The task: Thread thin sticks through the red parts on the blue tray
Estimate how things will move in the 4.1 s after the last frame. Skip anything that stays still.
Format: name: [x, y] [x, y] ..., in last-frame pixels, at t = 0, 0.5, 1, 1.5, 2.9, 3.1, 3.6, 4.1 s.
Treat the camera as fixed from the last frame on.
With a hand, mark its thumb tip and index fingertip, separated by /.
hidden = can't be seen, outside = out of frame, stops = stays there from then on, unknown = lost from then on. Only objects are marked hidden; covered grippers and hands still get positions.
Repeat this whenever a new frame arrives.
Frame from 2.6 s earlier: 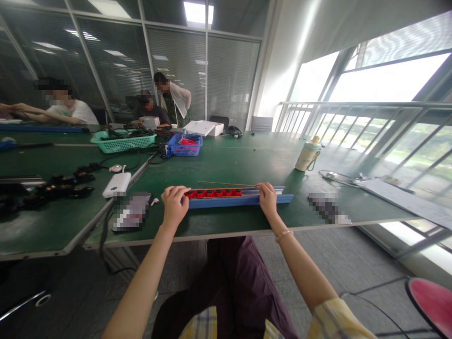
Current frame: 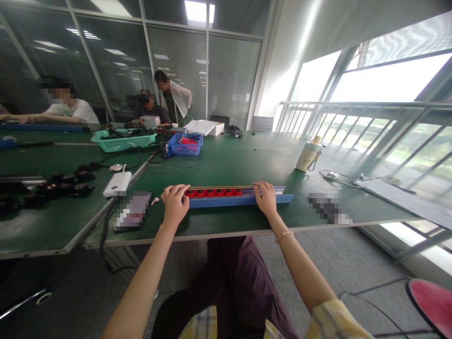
right hand: [256, 187]/[253, 185] [255, 187]/[254, 183] [255, 187]/[254, 187] [251, 189]/[252, 186] [243, 197]/[241, 197] [246, 195]/[245, 196] stops

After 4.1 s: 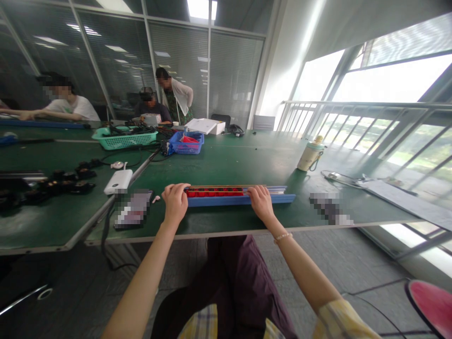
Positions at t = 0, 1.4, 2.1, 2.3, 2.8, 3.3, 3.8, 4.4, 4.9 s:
right hand: [248, 192]/[246, 194] [253, 191]/[249, 188] [261, 187]/[260, 184] [264, 187]/[263, 183] [265, 186]/[266, 185] [266, 186]/[266, 186] [267, 186]/[267, 185] stops

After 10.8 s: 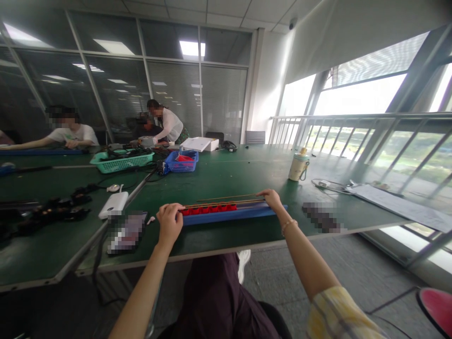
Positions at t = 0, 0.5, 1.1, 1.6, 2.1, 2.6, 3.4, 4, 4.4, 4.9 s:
thin yellowish sticks: [227, 199] [227, 199] [227, 200] [231, 199] [225, 200] [228, 199] [229, 200] [228, 198] [236, 192] [235, 196]

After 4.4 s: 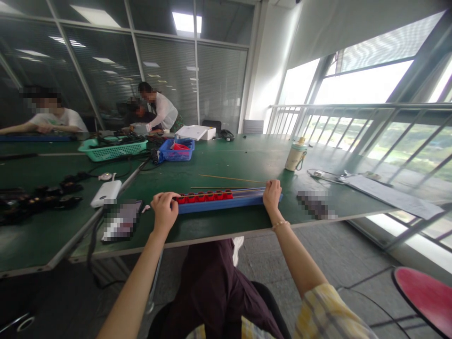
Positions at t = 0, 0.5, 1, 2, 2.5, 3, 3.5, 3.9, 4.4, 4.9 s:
right hand: [268, 182]/[266, 184] [270, 183]/[267, 185] [269, 182]/[267, 184] [260, 181]/[260, 185] [260, 186]/[253, 188] [259, 186]/[252, 188] [260, 187]/[252, 188] [260, 187]/[252, 188] [260, 187]/[253, 187] [261, 180]/[255, 180]

